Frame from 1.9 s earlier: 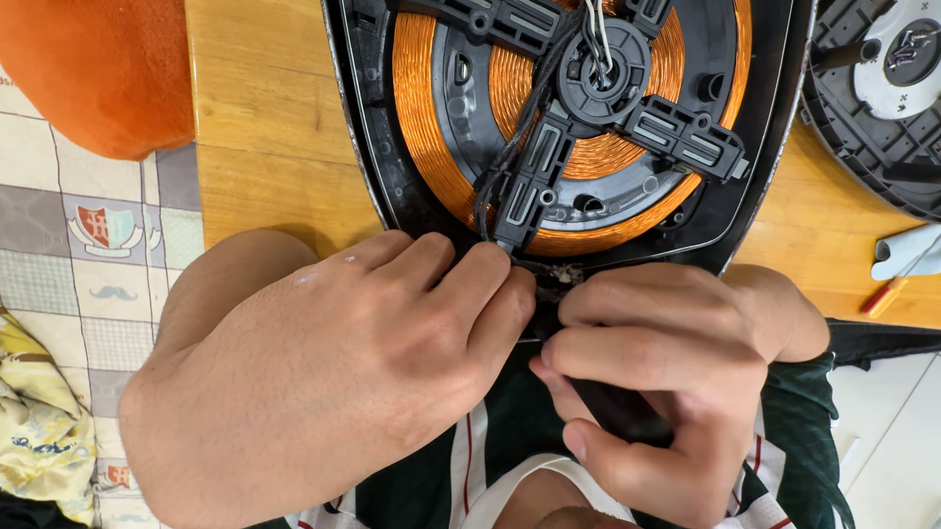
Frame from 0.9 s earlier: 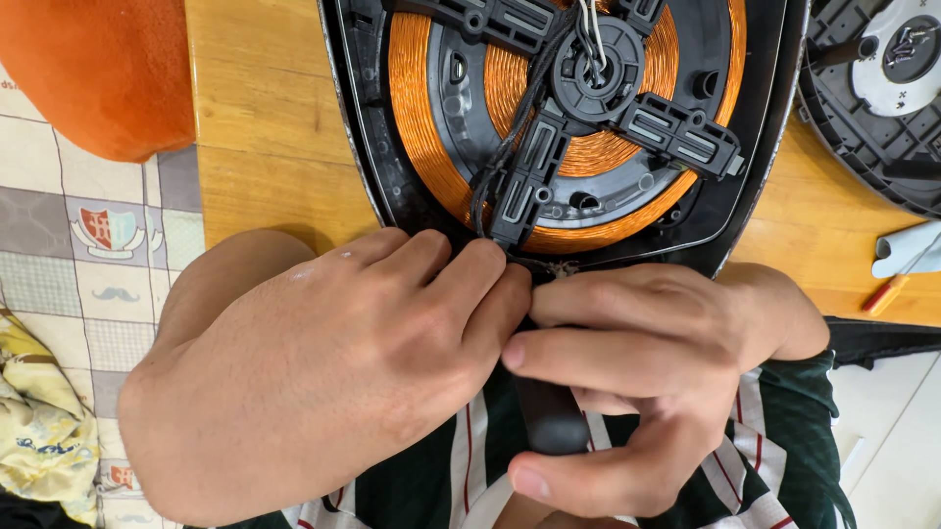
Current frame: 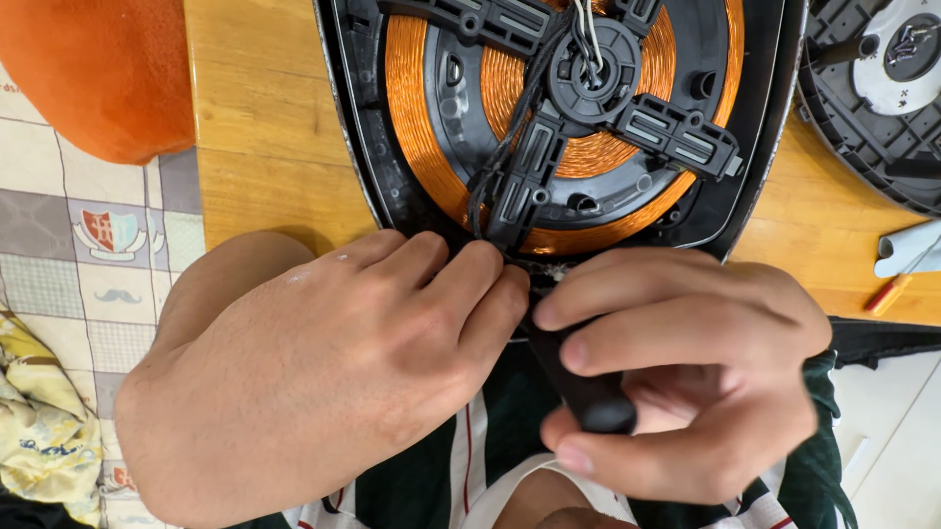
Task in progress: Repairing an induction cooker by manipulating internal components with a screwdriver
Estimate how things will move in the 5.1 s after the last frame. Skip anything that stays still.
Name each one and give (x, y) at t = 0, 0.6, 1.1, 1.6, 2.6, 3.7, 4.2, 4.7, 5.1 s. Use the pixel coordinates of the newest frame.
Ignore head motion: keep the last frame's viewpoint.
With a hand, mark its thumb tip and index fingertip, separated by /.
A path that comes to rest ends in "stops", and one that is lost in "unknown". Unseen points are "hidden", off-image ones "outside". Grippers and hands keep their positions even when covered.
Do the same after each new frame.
left hand: (451, 309)/(470, 309) (447, 302)/(481, 297) (441, 302)/(486, 288) (448, 305)/(493, 292) (461, 305)/(477, 307) (464, 306)/(484, 295) stops
right hand: (544, 450)/(565, 442) (584, 409)/(589, 443) (616, 419)/(605, 443) (616, 419)/(613, 436) (629, 425)/(618, 437) (607, 420)/(602, 445) (580, 423)/(630, 433) (634, 403)/(640, 429) (623, 415)/(615, 429)

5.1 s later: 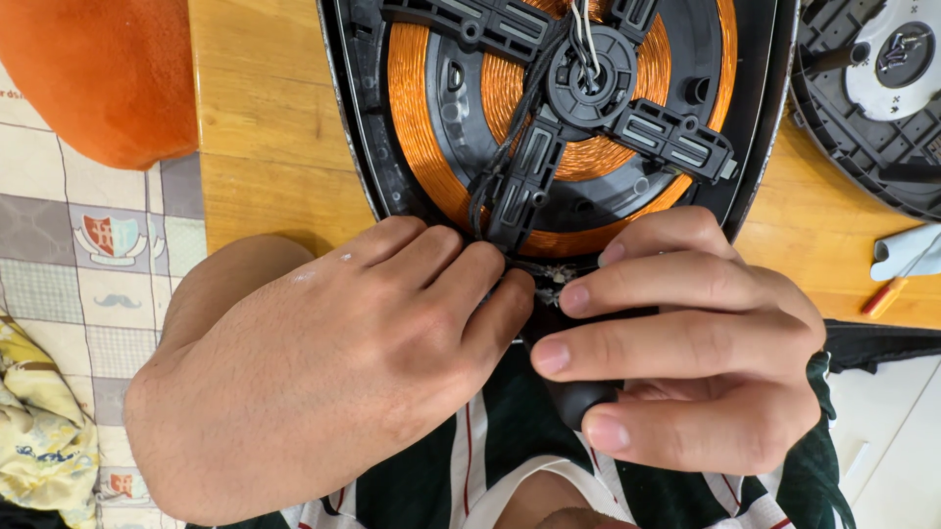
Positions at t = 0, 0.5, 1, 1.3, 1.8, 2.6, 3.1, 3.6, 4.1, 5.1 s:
black-handled screwdriver: (568, 391) (564, 388) (564, 382) (562, 367) (568, 364) (560, 385) (559, 383) (560, 383) (555, 369) (555, 366)
right hand: (620, 414)/(612, 428) (618, 411)/(611, 427) (606, 407)/(608, 423) (540, 402)/(609, 423) (537, 402)/(631, 429) (613, 407)/(607, 419) (618, 408)/(605, 417) (619, 411)/(609, 424) (593, 411)/(600, 418) (562, 409)/(596, 423)

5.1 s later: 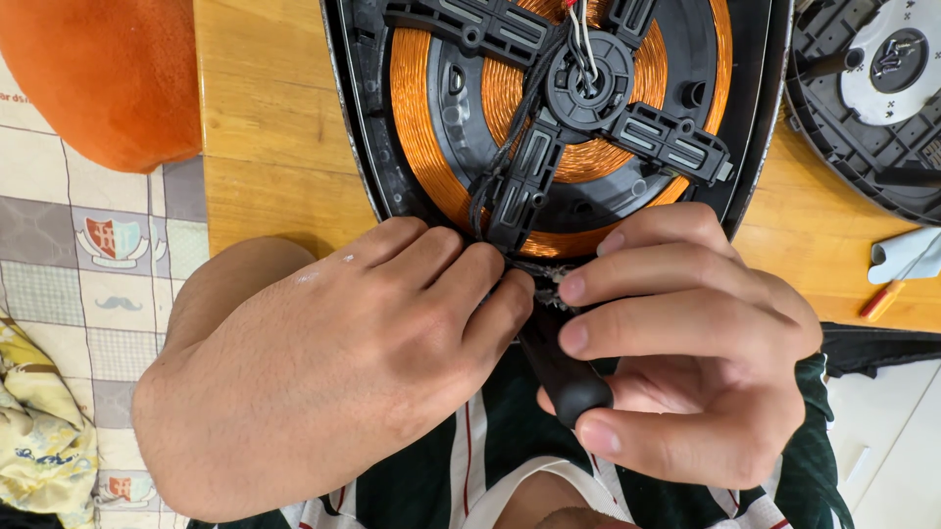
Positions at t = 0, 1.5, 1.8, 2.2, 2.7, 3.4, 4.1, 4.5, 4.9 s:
right hand: (564, 407)/(598, 420) (554, 385)/(603, 415) (617, 405)/(591, 425) (600, 409)/(587, 425) (619, 402)/(600, 425) (593, 396)/(602, 420) (612, 406)/(597, 423) (599, 413)/(600, 433) (536, 416)/(616, 453)

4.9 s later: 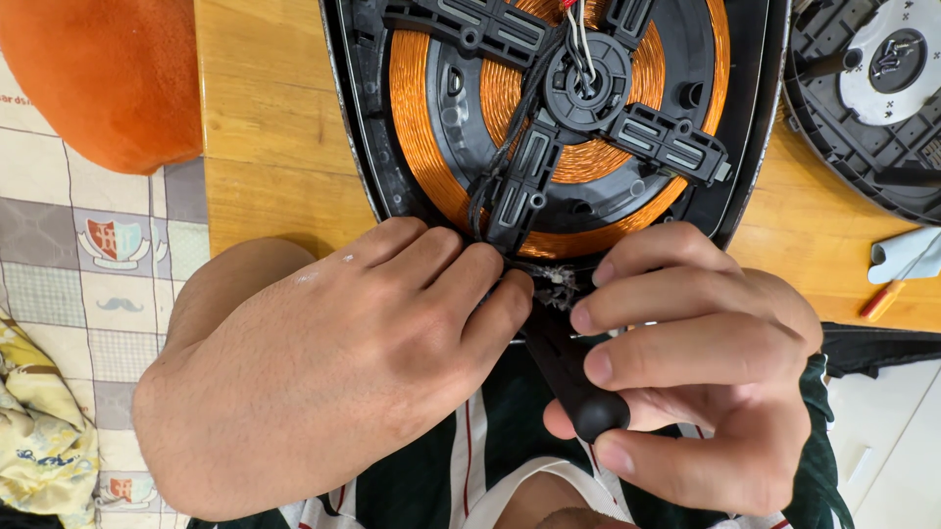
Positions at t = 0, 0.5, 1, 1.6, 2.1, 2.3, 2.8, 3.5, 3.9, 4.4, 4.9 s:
black-handled screwdriver: (569, 373) (565, 379) (562, 383) (558, 370) (566, 367) (555, 357) (558, 363) (561, 361) (559, 363) (565, 363) (557, 365)
right hand: (536, 414)/(615, 451) (577, 403)/(564, 426) (619, 404)/(572, 418) (547, 404)/(581, 436) (552, 400)/(593, 439) (607, 418)/(597, 439) (626, 398)/(588, 437) (550, 399)/(588, 431) (551, 396)/(575, 427) (552, 403)/(582, 437) (602, 408)/(585, 439)

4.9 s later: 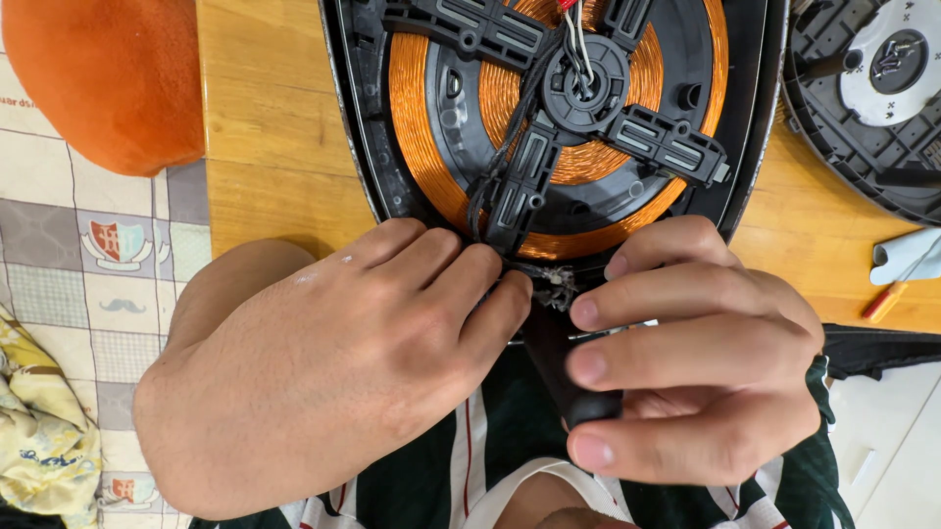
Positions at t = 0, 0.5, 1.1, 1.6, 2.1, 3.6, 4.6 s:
black-handled screwdriver: (559, 364) (559, 374) (563, 370) (560, 370) (560, 370) (565, 384) (561, 400)
right hand: (604, 407)/(587, 439) (611, 413)/(589, 444) (560, 414)/(596, 442) (553, 411)/(584, 436) (561, 424)/(586, 446) (585, 408)/(573, 429) (600, 433)/(567, 449)

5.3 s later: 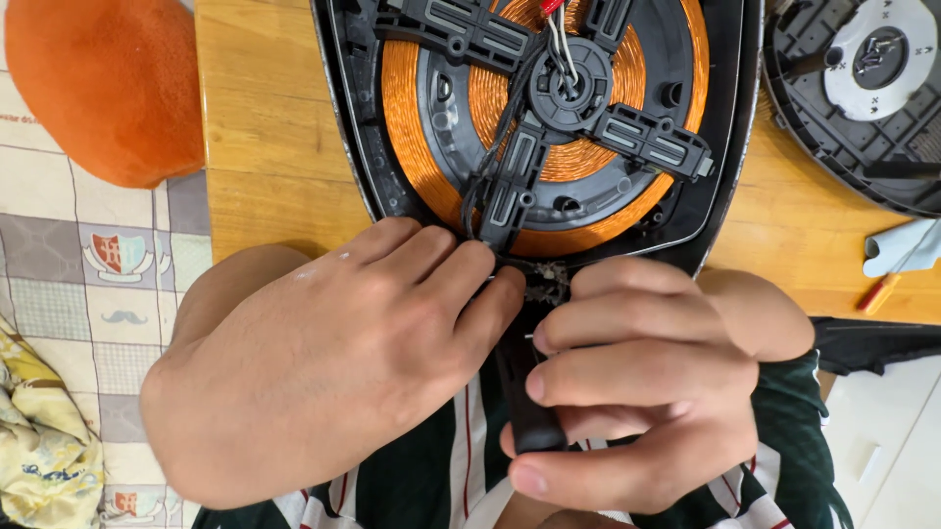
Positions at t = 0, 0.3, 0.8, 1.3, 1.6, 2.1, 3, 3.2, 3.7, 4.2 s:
black-handled screwdriver: (523, 391) (507, 424) (470, 436) (458, 425) hidden hidden (499, 434) (534, 436) (577, 357) (591, 366)
left hand: (468, 315)/(482, 302) (479, 314)/(479, 303) (473, 315)/(477, 306) (442, 371)/(472, 293) (467, 489)/(446, 417) (467, 456)/(423, 432) (436, 343)/(412, 365) (470, 331)/(446, 359) (473, 320)/(483, 335) (465, 317)/(482, 328)
right hand: (500, 447)/(518, 480) (504, 469)/(491, 469) (466, 455)/(448, 479) (491, 427)/(463, 459) (490, 442)/(478, 458) (484, 456)/(492, 467) (461, 432)/(505, 518) (537, 474)/(510, 411) (592, 443)/(591, 427) (598, 463)/(613, 451)

